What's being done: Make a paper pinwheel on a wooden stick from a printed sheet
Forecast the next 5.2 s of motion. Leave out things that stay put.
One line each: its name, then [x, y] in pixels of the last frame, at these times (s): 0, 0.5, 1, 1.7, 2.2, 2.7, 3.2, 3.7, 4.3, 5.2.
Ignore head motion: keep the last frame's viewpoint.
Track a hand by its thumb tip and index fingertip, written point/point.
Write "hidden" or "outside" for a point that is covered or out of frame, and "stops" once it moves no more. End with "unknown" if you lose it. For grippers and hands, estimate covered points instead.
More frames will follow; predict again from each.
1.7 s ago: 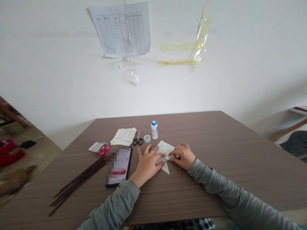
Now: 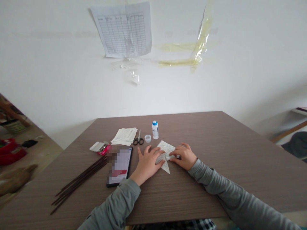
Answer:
left hand: [160, 161]/[165, 153] [161, 161]/[165, 153] [160, 161]/[166, 155] [160, 161]/[165, 153] [154, 155]/[159, 151] [162, 160]/[161, 151] [160, 162]/[163, 152] [160, 163]/[163, 157] [160, 163]/[162, 155] [155, 163]/[158, 155]
right hand: [169, 158]/[168, 157] [170, 158]/[168, 157] [169, 158]/[168, 156] [171, 156]/[168, 155] [170, 156]/[170, 158] [172, 157]/[167, 155] [171, 158]/[165, 156] [169, 157]/[162, 153] [170, 157]/[164, 152] [168, 145]/[168, 148]

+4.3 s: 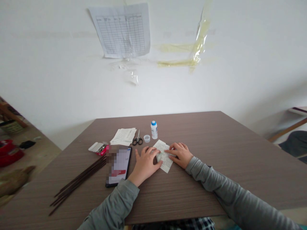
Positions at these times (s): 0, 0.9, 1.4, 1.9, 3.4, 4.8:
white glue bottle with blue top: [154, 130] [154, 130] [154, 130] [154, 130] [170, 135] [171, 137]
left hand: [159, 162]/[161, 154] [154, 162]/[157, 154] [153, 163]/[154, 154] [152, 163]/[154, 153] [159, 165]/[161, 154] [161, 165]/[160, 156]
right hand: [169, 156]/[163, 152] [167, 145]/[167, 148] [159, 137]/[151, 135] [160, 136]/[149, 132] [177, 139]/[164, 136] [169, 140]/[172, 140]

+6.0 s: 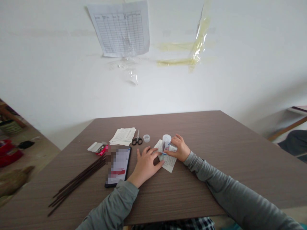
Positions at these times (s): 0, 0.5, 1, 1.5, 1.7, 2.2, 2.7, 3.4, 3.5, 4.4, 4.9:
white glue bottle with blue top: [166, 144] [167, 144] [166, 143] [166, 143] [166, 143] [166, 143] [170, 139] [171, 138] [171, 137] stops
right hand: [163, 150]/[165, 146] [163, 148]/[166, 147] [163, 147]/[166, 147] [163, 148]/[165, 146] [163, 148]/[165, 146] [163, 148]/[165, 146] [165, 145]/[167, 141] [174, 140]/[168, 133] [175, 139]/[170, 132] [175, 138]/[167, 133] [172, 139]/[167, 135]

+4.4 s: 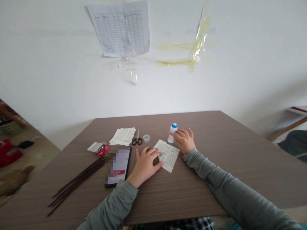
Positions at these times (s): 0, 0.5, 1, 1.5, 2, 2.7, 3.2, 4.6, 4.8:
printed paper square (pinwheel): [166, 155] [165, 155] [166, 155] [165, 155] [162, 155] [159, 156] [159, 156] [162, 153] [162, 153]
white glue bottle with blue top: [173, 133] [171, 134] [171, 134] [171, 133] [165, 130] [152, 129] stops
left hand: [161, 163]/[163, 156] [160, 163]/[162, 156] [160, 163]/[162, 156] [160, 162]/[162, 156] [154, 162]/[158, 156] [150, 162]/[155, 156] [150, 162]/[155, 156] [159, 162]/[160, 154] [159, 162]/[161, 154]
right hand: [175, 138]/[167, 133] [172, 139]/[167, 135] [169, 138]/[173, 133] [168, 137]/[171, 134] [163, 135]/[164, 131] [151, 134]/[150, 131] [151, 135]/[150, 130] [167, 165]/[168, 161] [168, 165]/[167, 161]

